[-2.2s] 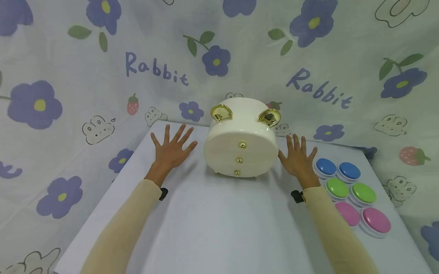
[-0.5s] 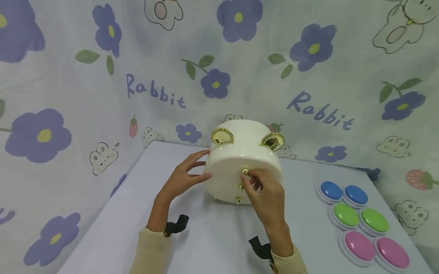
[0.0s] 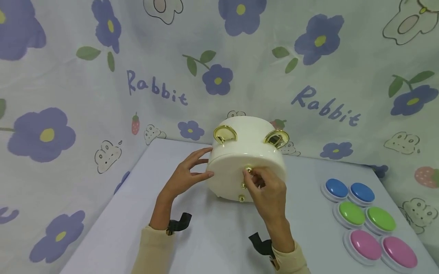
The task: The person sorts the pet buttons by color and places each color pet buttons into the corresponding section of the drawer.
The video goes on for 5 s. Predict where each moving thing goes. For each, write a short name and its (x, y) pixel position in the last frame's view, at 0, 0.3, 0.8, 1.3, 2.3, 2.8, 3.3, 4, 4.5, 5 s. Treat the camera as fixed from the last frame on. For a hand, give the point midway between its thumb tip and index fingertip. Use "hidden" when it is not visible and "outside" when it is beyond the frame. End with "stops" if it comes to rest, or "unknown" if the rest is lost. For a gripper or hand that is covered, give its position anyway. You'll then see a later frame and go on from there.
cream top drawer with gold knob: (248, 165) (248, 165) (247, 168) (248, 170) (248, 174) (248, 175) (248, 177) (247, 179) (246, 182) (247, 183)
right hand: (241, 176) (241, 177) (241, 182) (241, 187) (241, 193) (241, 197) (241, 202) (241, 205) (241, 211) (241, 215)

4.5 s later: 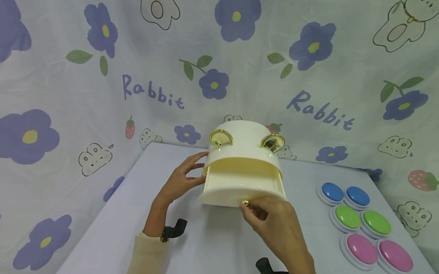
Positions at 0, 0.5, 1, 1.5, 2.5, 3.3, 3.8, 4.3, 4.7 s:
pink pet button with white base: (361, 250) (361, 250) (361, 250) (361, 250) (361, 250) (365, 246) (364, 230) (365, 219) (359, 208)
right hand: (237, 214) (237, 218) (237, 222) (244, 237) (352, 235) (360, 246) (361, 232) (360, 223) (355, 212)

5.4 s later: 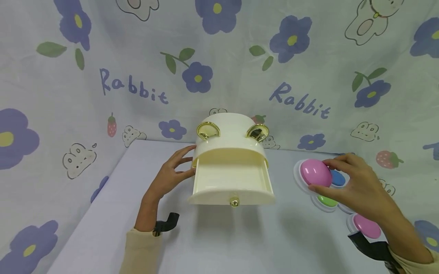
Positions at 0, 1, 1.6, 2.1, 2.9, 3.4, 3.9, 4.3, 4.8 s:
pink pet button with white base: (314, 174) (271, 164) (246, 164) (224, 165) (219, 177) stops
right hand: (312, 177) (266, 168) (239, 168) (217, 169) (220, 165) (264, 176) (297, 192) (318, 201) (339, 209)

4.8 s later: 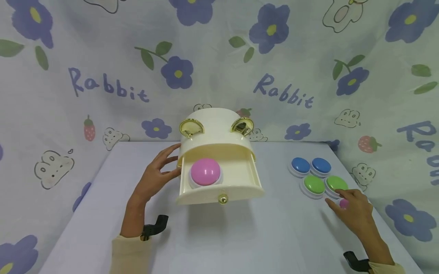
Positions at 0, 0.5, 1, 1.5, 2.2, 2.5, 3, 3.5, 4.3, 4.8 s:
pink pet button with white base: (344, 204) (348, 207) (351, 209) (351, 209) (339, 192) (332, 185) (331, 187) (328, 194) (296, 186) (277, 182)
left hand: (172, 157) (172, 157) (172, 157) (172, 157) (172, 157) (172, 158) (174, 165) (176, 174) stops
right hand: (326, 197) (343, 203) (350, 209) (350, 214) (338, 197) (330, 190) (322, 187) (310, 190) (282, 185) (267, 183)

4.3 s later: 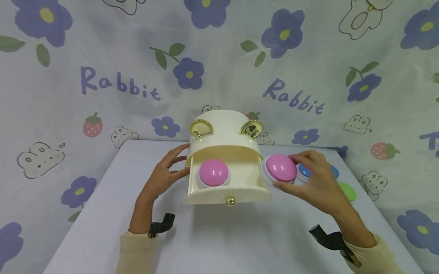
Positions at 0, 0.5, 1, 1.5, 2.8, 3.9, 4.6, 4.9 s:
pink pet button with white base: (280, 169) (264, 166) (253, 164) (244, 170) stops
right hand: (275, 175) (261, 171) (251, 169) (254, 164) (248, 200) (221, 204) (221, 199) (221, 195)

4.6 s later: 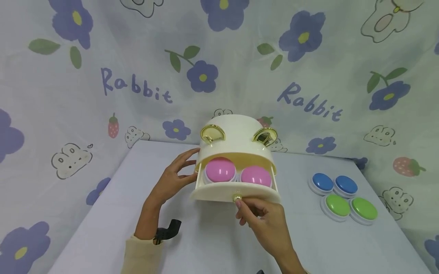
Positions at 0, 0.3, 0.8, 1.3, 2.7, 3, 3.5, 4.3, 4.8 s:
cream top drawer with gold knob: (237, 186) (237, 184) (237, 182) (237, 179) (237, 170) (237, 168) stops
right hand: (229, 208) (228, 204) (229, 200) (229, 196) (229, 183) (229, 181) (229, 178) (230, 179) (228, 191)

